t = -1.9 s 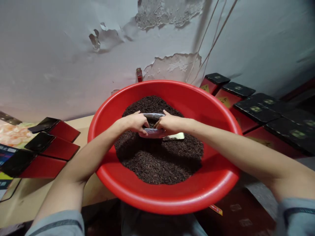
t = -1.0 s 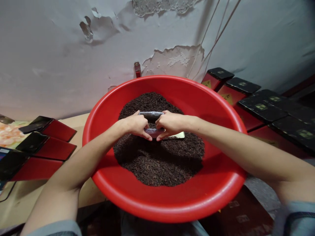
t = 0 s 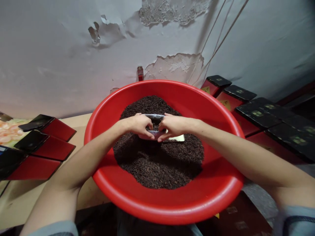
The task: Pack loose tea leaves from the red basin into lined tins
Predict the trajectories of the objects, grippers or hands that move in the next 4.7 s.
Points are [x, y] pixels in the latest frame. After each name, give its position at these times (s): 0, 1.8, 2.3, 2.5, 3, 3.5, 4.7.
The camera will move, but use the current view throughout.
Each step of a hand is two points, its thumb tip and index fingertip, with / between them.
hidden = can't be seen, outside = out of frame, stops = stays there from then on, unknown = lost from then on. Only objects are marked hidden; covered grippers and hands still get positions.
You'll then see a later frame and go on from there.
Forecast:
black tin lid with gold inside: [176, 138] hidden [175, 105] [166, 106] [155, 118] [157, 118] [187, 130]
left hand: [152, 139]/[150, 133] [133, 114]/[132, 115] [129, 123]/[129, 119] [130, 123]/[130, 119] [130, 123]/[130, 119] [131, 124]/[130, 118] [136, 138]/[137, 119]

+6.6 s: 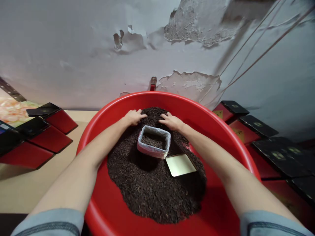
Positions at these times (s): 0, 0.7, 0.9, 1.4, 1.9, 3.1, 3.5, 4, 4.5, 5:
left hand: [138, 122]/[146, 116] [151, 135]/[155, 118] [148, 135]/[155, 119] [143, 153]/[152, 145] [145, 153]/[151, 145] [148, 131]/[150, 123] [140, 125]/[144, 116] [154, 129]/[159, 122] [154, 125]/[157, 119] [150, 132]/[154, 115]
right hand: [165, 123]/[159, 122] [154, 132]/[161, 119] [152, 130]/[157, 120] [161, 156]/[157, 149] [164, 156]/[156, 147] [159, 125]/[153, 124] [166, 125]/[161, 119] [156, 129]/[158, 118] [157, 129]/[158, 120] [168, 113]/[162, 117]

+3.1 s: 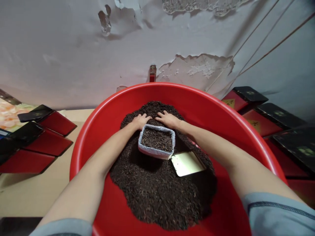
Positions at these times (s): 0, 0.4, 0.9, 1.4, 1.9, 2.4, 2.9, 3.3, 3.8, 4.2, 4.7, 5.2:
left hand: [149, 128]/[151, 119] [140, 124]/[144, 112] [155, 130]/[160, 121] [155, 126]/[158, 117] [150, 134]/[155, 113] [150, 161]/[156, 132] [147, 160]/[152, 129] [155, 131]/[146, 103] [129, 97]/[124, 88] [125, 95]/[123, 86] [150, 126]/[149, 108] [167, 161]/[172, 134]
right hand: [161, 121]/[154, 120] [169, 122]/[163, 114] [157, 132]/[159, 117] [159, 131]/[159, 120] [171, 113]/[164, 117] [162, 169]/[158, 140] [162, 163]/[157, 140] [159, 152]/[166, 122] [125, 134]/[138, 114] [110, 139]/[112, 127] [150, 144]/[154, 122] [193, 151]/[194, 152]

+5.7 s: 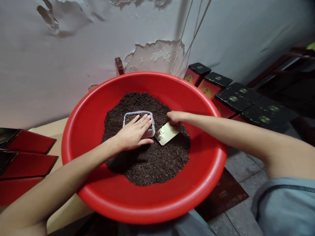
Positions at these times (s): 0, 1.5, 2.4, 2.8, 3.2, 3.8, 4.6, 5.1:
black tin lid with gold inside: [167, 132] [133, 119] hidden hidden hidden [157, 121] stops
clear plastic liner bag: [140, 126] [140, 126] [138, 128] [137, 122] [136, 121] [136, 117] [139, 118] [136, 119]
left hand: [152, 139]/[152, 121] [111, 99]/[123, 102] [122, 113]/[126, 122] [122, 120]/[122, 107] [122, 115]/[122, 116] [115, 113]/[116, 106] [124, 105]/[120, 93] [131, 122]/[127, 120]
right hand: [172, 127]/[169, 127] [152, 113]/[149, 116] [147, 112]/[145, 129] [146, 119]/[144, 112] [144, 120]/[148, 115] [150, 110]/[146, 102] [151, 97]/[145, 97] [141, 132]/[130, 119]

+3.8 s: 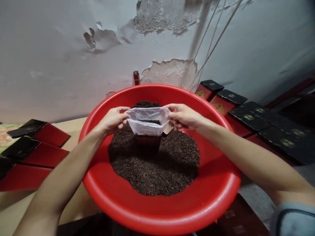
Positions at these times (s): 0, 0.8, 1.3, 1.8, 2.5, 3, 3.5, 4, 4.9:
red rectangular tea tin: [147, 137] [147, 137] [147, 137] [147, 137] [140, 139] [140, 133] [150, 140] stops
clear plastic liner bag: [148, 123] [151, 124] [147, 125] [143, 125] [141, 120] [140, 117] [150, 135] [152, 132] [160, 135]
left hand: [129, 116]/[132, 110] [140, 109]/[137, 99] [143, 126]/[139, 125] [141, 128]/[143, 127] [146, 128]/[134, 112] [140, 136]/[137, 119] [138, 146]/[151, 125] [147, 147]/[151, 125] [156, 137]/[158, 137]
right hand: [162, 117]/[159, 109] [165, 105]/[159, 105] [151, 138]/[142, 124] [141, 127]/[139, 123] [126, 112]/[133, 106] [143, 116]/[135, 108] [158, 143]/[158, 144] [159, 140]/[158, 140] [171, 146]/[158, 147]

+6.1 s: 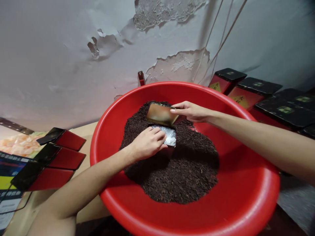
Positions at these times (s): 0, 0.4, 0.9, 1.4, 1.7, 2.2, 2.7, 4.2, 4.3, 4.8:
red rectangular tea tin: [163, 144] [163, 144] [163, 144] [156, 142] [156, 142] [159, 140] hidden hidden hidden hidden
black tin lid with gold inside: [162, 114] [164, 129] [156, 133] [154, 135] [153, 134] [160, 135] hidden hidden hidden hidden
left hand: [168, 147]/[163, 140] [165, 145]/[164, 140] [132, 126]/[140, 126] [150, 128]/[152, 119] [149, 129]/[154, 121] [155, 146]/[156, 121] unknown
right hand: [169, 112]/[164, 114] [172, 140]/[170, 129] [161, 146]/[157, 124] [162, 146]/[157, 128] [160, 142]/[156, 127] [162, 150]/[155, 122] unknown

